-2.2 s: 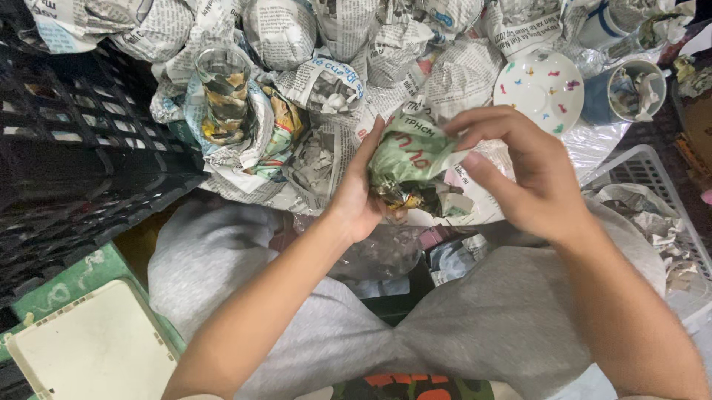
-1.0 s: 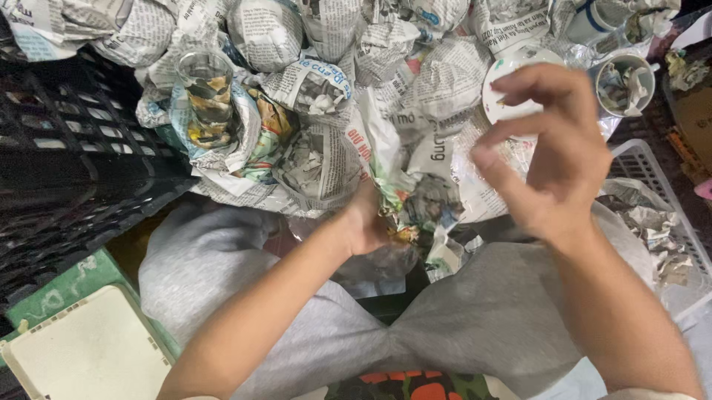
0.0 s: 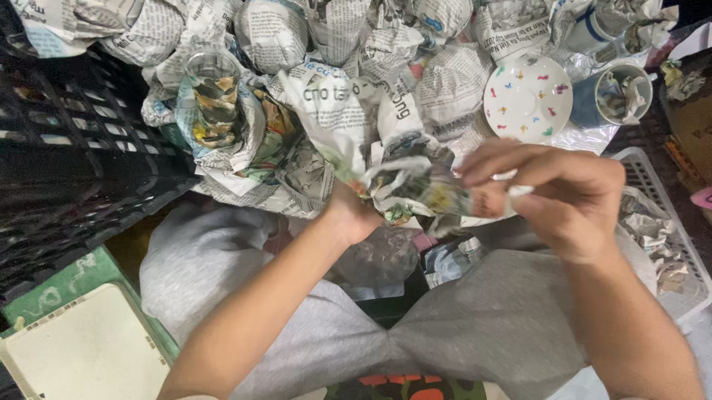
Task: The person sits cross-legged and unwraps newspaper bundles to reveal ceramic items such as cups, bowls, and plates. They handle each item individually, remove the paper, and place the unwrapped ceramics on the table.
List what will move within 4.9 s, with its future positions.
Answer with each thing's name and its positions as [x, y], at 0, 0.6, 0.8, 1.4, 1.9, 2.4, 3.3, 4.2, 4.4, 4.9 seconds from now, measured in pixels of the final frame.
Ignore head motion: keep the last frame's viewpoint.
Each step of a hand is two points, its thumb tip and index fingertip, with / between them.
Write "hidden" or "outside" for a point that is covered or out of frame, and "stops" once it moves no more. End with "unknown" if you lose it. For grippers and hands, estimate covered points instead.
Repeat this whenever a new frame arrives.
green-printed newspaper sheet: [384, 156] [392, 190] [393, 184] [430, 169] [374, 150] [398, 184] [363, 182] [455, 117] [447, 159] [420, 145]
small beige ceramic cup: hidden [397, 179] [393, 176] [395, 182] [407, 170] [461, 147] [434, 166] hidden hidden hidden
left hand: [356, 150]/[397, 154] [367, 142]/[408, 148] [368, 144]/[406, 147] [374, 148]/[404, 145] [379, 164]/[400, 158] [377, 160]/[378, 139] [342, 135]/[357, 137] [384, 155]/[381, 128] [389, 181]/[392, 132] [389, 194]/[394, 152]
right hand: [513, 195]/[506, 202] [467, 225]/[467, 177] [451, 260]/[454, 187] [509, 100]/[517, 96] [424, 180]/[436, 146] [478, 140]/[474, 139] [441, 155]/[446, 144] [472, 126]/[475, 102] [492, 150]/[483, 122] [480, 150]/[474, 134]

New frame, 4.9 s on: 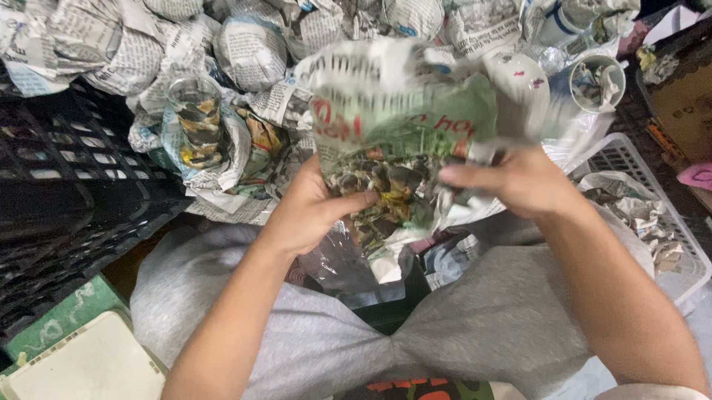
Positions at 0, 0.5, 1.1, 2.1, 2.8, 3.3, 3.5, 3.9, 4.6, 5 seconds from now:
green-printed newspaper sheet: [400, 150] [469, 234] [445, 259] [414, 174] [399, 206] [405, 203] [408, 206] [411, 211] [417, 239] [403, 198]
left hand: [372, 200]/[375, 158] [330, 230]/[384, 215] [391, 286]/[409, 276] [407, 250]/[410, 183] [390, 214]/[388, 144] [358, 183]/[357, 156] [366, 199]/[374, 180] [382, 192]/[401, 182] [410, 217]/[400, 188] [368, 177]/[376, 175]
right hand: [459, 151]/[453, 135] [485, 207]/[472, 191] [459, 207]/[463, 225] [393, 261]/[397, 160] [412, 240]/[407, 194] [420, 237]/[417, 191] [421, 236]/[419, 183] [404, 244]/[413, 149] [398, 244]/[395, 205] [425, 219]/[422, 173]

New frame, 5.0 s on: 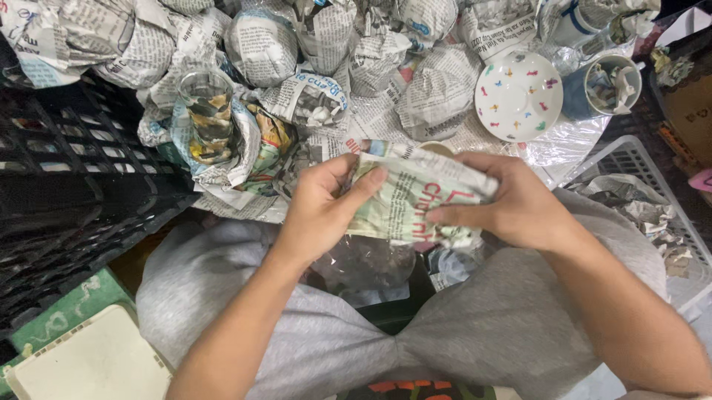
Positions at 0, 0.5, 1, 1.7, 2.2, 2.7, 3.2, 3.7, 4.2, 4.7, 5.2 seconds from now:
green-printed newspaper sheet: [414, 198] [416, 227] [413, 190] [408, 193] [396, 165] [447, 177] [442, 171] [423, 163] [428, 160] [435, 162] [574, 80]
small beige ceramic cup: [435, 151] [435, 151] [435, 151] [435, 151] [435, 151] [435, 151] [435, 151] [430, 163] [432, 167] [441, 169] [620, 103]
left hand: [379, 176]/[387, 173] [406, 239]/[400, 222] [400, 204]/[403, 191] [400, 197]/[404, 160] [389, 188]/[387, 144] [414, 197]/[426, 171] [412, 194]/[417, 177] [405, 193]/[405, 169] [409, 190]/[408, 173] [409, 193]/[410, 170] [422, 192]/[427, 152]
right hand: [436, 219]/[433, 173] [430, 223]/[417, 177] [429, 210]/[418, 171] [451, 183]/[421, 176] [426, 185]/[419, 157] [483, 170]/[460, 160] [476, 165]/[454, 156] [427, 183]/[415, 170] [425, 215]/[414, 176] [424, 198]/[417, 174] [586, 164]/[603, 142]

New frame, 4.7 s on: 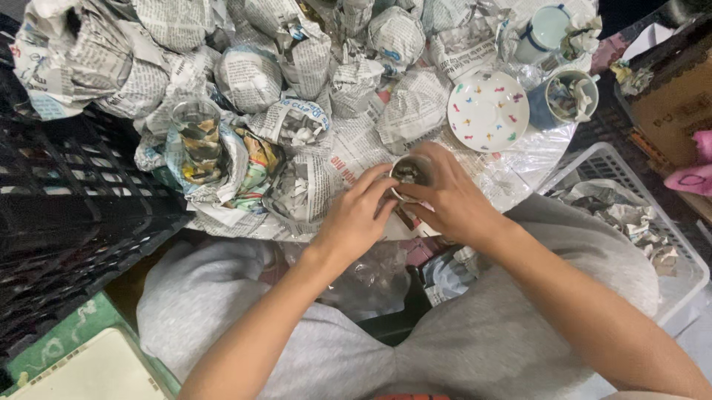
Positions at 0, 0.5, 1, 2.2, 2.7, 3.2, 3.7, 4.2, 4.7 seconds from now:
green-printed newspaper sheet: [411, 173] [541, 89] [627, 33] [602, 25] stops
small beige ceramic cup: [412, 178] [564, 112] [627, 23] [600, 25] stops
newspaper sheet with blue headline: [414, 109] [414, 109] [414, 109] [414, 109] [415, 111] [403, 145] [368, 181] [367, 181] [364, 186]
left hand: [393, 205]/[392, 184] [403, 202]/[404, 165] [399, 201]/[403, 176] [385, 214]/[385, 193] [382, 215]/[383, 191] [393, 188]/[374, 163] [343, 152]/[367, 151] [335, 155]/[364, 152] [331, 152]/[357, 156]
right hand: [407, 210]/[399, 187] [550, 168]/[562, 148] [601, 54]/[620, 29] [403, 169]/[405, 115] [402, 165]/[409, 88] [399, 165]/[410, 117] [380, 220]/[369, 190] [366, 197]/[370, 146] [369, 222]/[359, 207]

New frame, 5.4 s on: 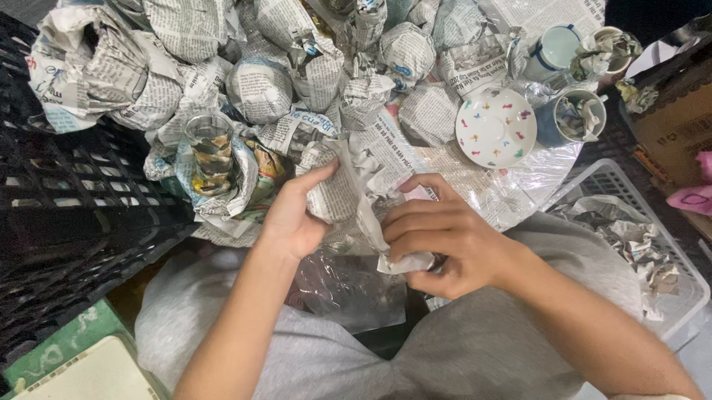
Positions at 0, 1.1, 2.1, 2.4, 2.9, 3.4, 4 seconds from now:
newspaper sheet with blue headline: [356, 200] [361, 186] [358, 196] [360, 208] [365, 207] [371, 212] [375, 223]
left hand: [327, 164]/[345, 158] [316, 159]/[348, 152] [342, 178]/[354, 170] [345, 178]/[353, 166] [355, 187]/[360, 169] [368, 209]/[358, 180] [362, 230]/[361, 187]
right hand: [408, 268]/[398, 259] [384, 217]/[387, 163] [382, 281]/[372, 253] [381, 226]/[373, 200] [381, 203]/[386, 167] [385, 218]/[381, 171] [395, 228]/[388, 183]

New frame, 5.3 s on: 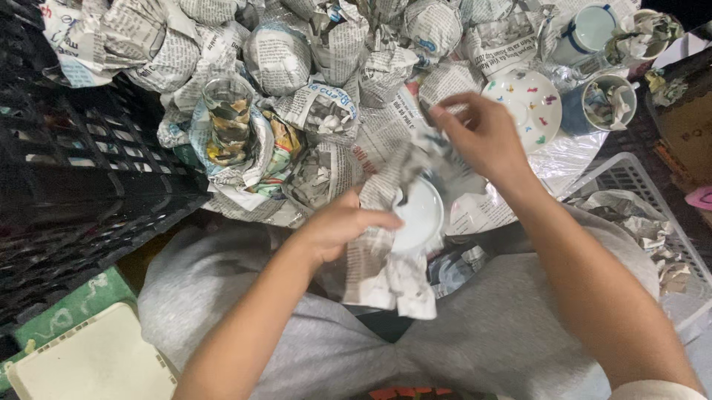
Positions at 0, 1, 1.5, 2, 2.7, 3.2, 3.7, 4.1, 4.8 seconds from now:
newspaper sheet with blue headline: [395, 217] [377, 204] [397, 196] [410, 205] [434, 227] [440, 211] [397, 214] [409, 201] [409, 188]
small white bowl with blue rim: [416, 216] [428, 171] [522, 109] [529, 106] [524, 109] stops
left hand: [397, 225]/[400, 198] [374, 167]/[374, 158] [381, 183]/[379, 160] [380, 194]/[386, 166] [379, 211]/[403, 185] [365, 185]/[383, 155] [368, 187]/[379, 167] [384, 180]/[371, 126] [352, 166]/[363, 169]
right hand: [438, 115]/[446, 109] [451, 154]/[447, 159] [538, 118]/[536, 134] [526, 127]/[549, 115] [470, 201]/[464, 166] [476, 192]/[480, 178] [462, 204]/[451, 177] [436, 180]/[424, 151] [487, 170]/[448, 154]

